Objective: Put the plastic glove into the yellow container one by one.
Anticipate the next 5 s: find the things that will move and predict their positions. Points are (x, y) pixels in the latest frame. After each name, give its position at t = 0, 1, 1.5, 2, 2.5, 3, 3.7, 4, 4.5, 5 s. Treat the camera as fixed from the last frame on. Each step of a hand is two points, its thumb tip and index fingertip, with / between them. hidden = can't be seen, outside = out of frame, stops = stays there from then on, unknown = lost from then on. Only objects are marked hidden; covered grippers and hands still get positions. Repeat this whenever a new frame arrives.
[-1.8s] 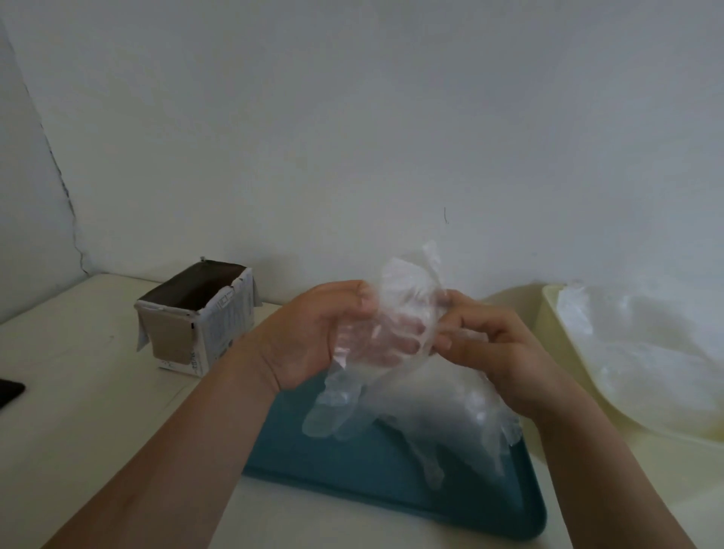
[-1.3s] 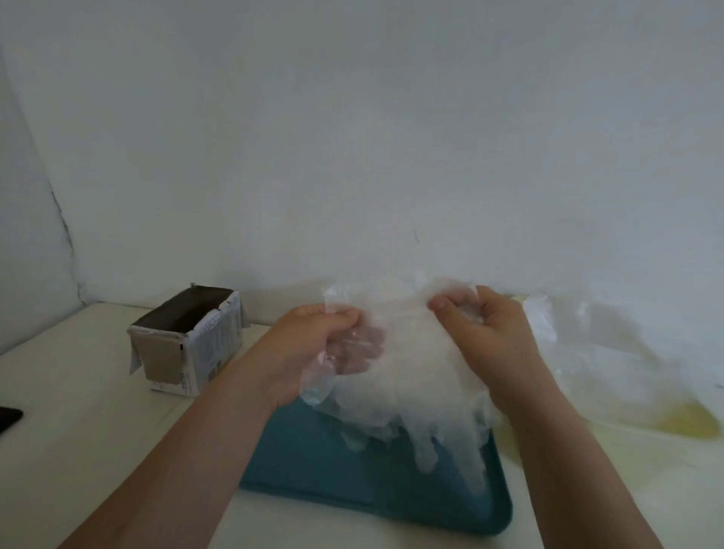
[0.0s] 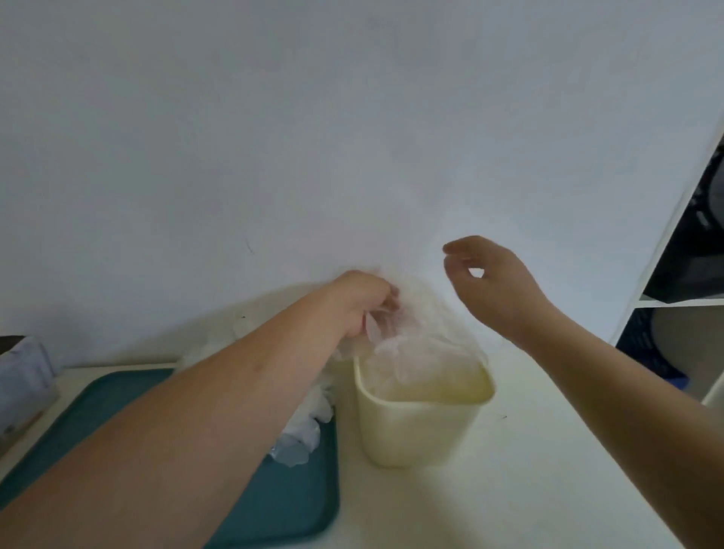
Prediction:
clear plastic glove: hidden hidden (221, 396) (187, 416) (209, 417) (202, 410) (204, 393) (221, 405) (226, 436) (133, 475)
clear plastic glove: hidden hidden hidden hidden hidden hidden hidden hidden (155, 373) (88, 395)
left hand: (384, 309)/(397, 302) (217, 379)/(222, 362) (184, 399)/(187, 379) (155, 366)/(145, 364) (179, 365)/(187, 369) (170, 355)/(171, 355) (153, 355)/(158, 359) (153, 334)/(202, 358) (117, 334)/(125, 327) (109, 305)/(137, 306)
right hand: (450, 262)/(443, 249) (284, 338)/(265, 327) (234, 387)/(248, 364) (166, 383)/(203, 327) (197, 354)/(214, 370) (222, 334)/(228, 357) (241, 334)/(240, 348) (224, 342)/(221, 352) (233, 379)/(223, 386) (156, 404)/(155, 407)

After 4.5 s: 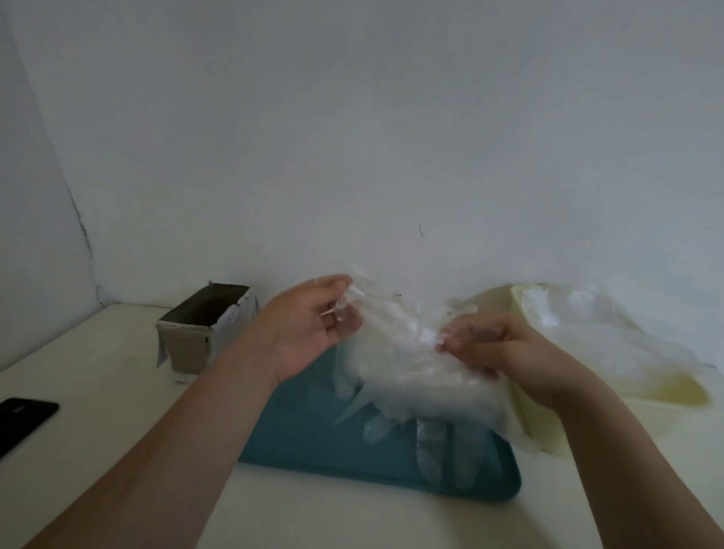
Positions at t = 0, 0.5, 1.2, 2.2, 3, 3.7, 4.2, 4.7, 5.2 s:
clear plastic glove: (441, 391) (399, 402) (557, 332) hidden hidden hidden hidden hidden hidden
clear plastic glove: (373, 328) (354, 334) (401, 306) (595, 319) hidden hidden hidden hidden hidden
left hand: (348, 292)/(352, 287) (379, 265)/(386, 269) (418, 276)/(420, 271) (567, 275)/(587, 271) (498, 283)/(493, 267) (386, 371)/(386, 354) (370, 330)/(378, 310) (389, 316)/(371, 310) (361, 309)/(367, 310)
right hand: (446, 343)/(436, 347) (417, 350)/(409, 353) (540, 258)/(532, 265) (605, 284)/(603, 267) (533, 363)/(532, 359) (416, 346)/(404, 323) (411, 331)/(411, 322) (430, 302)/(430, 307) (431, 307)/(430, 312)

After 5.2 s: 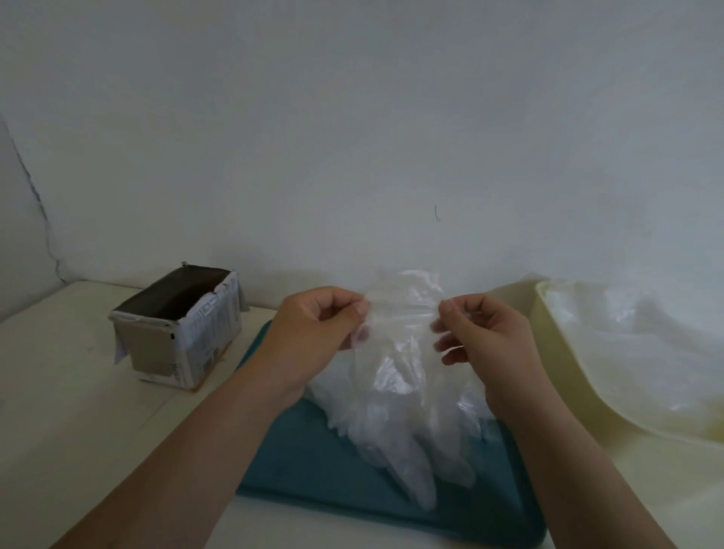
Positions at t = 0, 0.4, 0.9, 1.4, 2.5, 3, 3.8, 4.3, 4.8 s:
clear plastic glove: (402, 374) (392, 373) (383, 367) (419, 367) (420, 428) (425, 406) (436, 408) (495, 412) (515, 393)
clear plastic glove: hidden hidden hidden hidden (352, 353) (367, 365) (333, 315) (378, 372) (392, 373)
left hand: (362, 306)/(369, 308) (389, 323)/(378, 317) (368, 307)/(375, 311) (365, 333)/(362, 340) (329, 306)/(337, 312) (360, 308)/(357, 311) (315, 267)/(325, 264) (420, 290)/(422, 300) (398, 293)/(391, 308)
right hand: (447, 307)/(445, 314) (433, 309)/(435, 313) (424, 296)/(443, 266) (466, 305)/(454, 304) (396, 340)/(388, 352) (403, 331)/(397, 339) (429, 333)/(427, 350) (403, 335)/(391, 326) (477, 287)/(470, 311)

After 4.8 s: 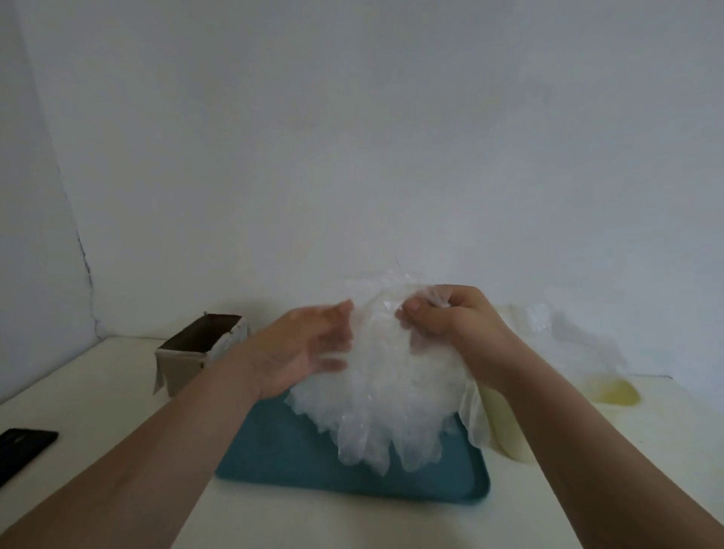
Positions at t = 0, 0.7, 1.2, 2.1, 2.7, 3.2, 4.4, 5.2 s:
clear plastic glove: (436, 368) (554, 341) hidden hidden hidden hidden hidden hidden
clear plastic glove: (362, 368) (444, 295) (542, 330) hidden hidden hidden hidden hidden
clear plastic glove: hidden hidden hidden hidden hidden (349, 401) (356, 395) (347, 382)
left hand: (359, 311)/(361, 326) (426, 259)/(432, 266) (527, 278)/(530, 277) (472, 303)/(469, 293) (345, 376)/(339, 371) (334, 391)/(325, 385) (326, 360)/(321, 363) (331, 339)/(334, 342)
right hand: (407, 304)/(404, 319) (532, 288)/(548, 305) (559, 308)/(556, 287) (495, 383)/(490, 368) (391, 368)/(369, 357) (360, 398)/(365, 376) (381, 350)/(374, 348) (384, 336)/(377, 350)

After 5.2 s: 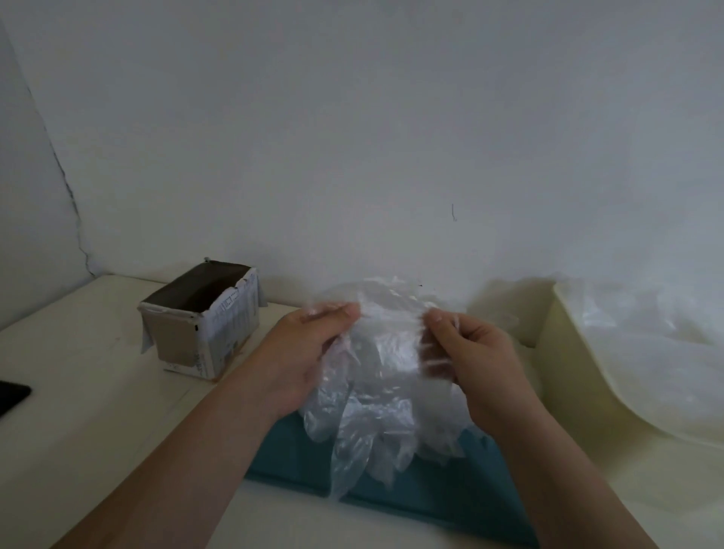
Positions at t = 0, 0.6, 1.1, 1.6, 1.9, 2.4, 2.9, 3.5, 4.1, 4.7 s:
clear plastic glove: (379, 368) (400, 373) (494, 304) (676, 319) (664, 349) hidden hidden hidden hidden hidden
clear plastic glove: hidden hidden (355, 357) (500, 267) (647, 233) (658, 332) (630, 338) hidden hidden hidden
clear plastic glove: hidden hidden hidden hidden hidden hidden hidden hidden (367, 396) (350, 387)
left hand: (361, 311)/(364, 314) (390, 349)/(387, 357) (377, 321)/(373, 314) (519, 226)/(517, 226) (661, 183)/(657, 178) (629, 291)/(648, 286) (615, 308)/(630, 300) (539, 304)/(535, 291) (341, 376)/(322, 366) (356, 331)/(349, 331)
right hand: (433, 313)/(420, 330) (446, 305)/(436, 316) (569, 214)/(553, 247) outside (659, 267)/(662, 290) (686, 282)/(699, 257) (620, 341)/(614, 292) (590, 379)/(589, 358) (402, 363)/(388, 349) (387, 358)/(399, 312)

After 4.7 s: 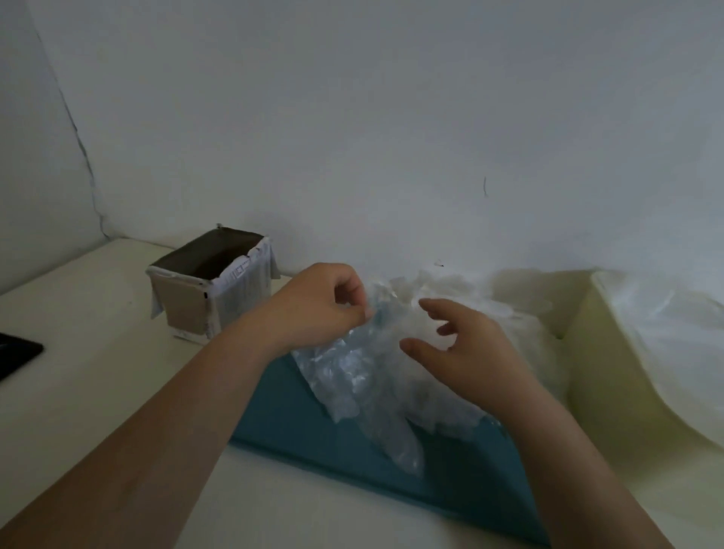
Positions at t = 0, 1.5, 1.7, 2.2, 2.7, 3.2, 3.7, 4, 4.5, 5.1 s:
clear plastic glove: (362, 368) (435, 341) (425, 358) (422, 392) (456, 392) outside (670, 355) hidden hidden hidden
clear plastic glove: (410, 415) (410, 415) (339, 387) (318, 357) (364, 344) outside hidden outside outside hidden
left hand: (370, 310)/(363, 309) (351, 304)/(357, 306) (313, 314)/(303, 323) (331, 325)/(320, 321) (375, 261)/(382, 260) (621, 261)/(617, 268) outside outside (634, 269)/(636, 246) (500, 308)/(512, 305)
right hand: (402, 340)/(418, 293) (476, 286)/(466, 293) (461, 285)/(453, 307) (425, 328)/(405, 330) (446, 282)/(435, 297) outside (680, 285)/(682, 301) outside (651, 335)/(638, 299) (643, 338)/(626, 326)

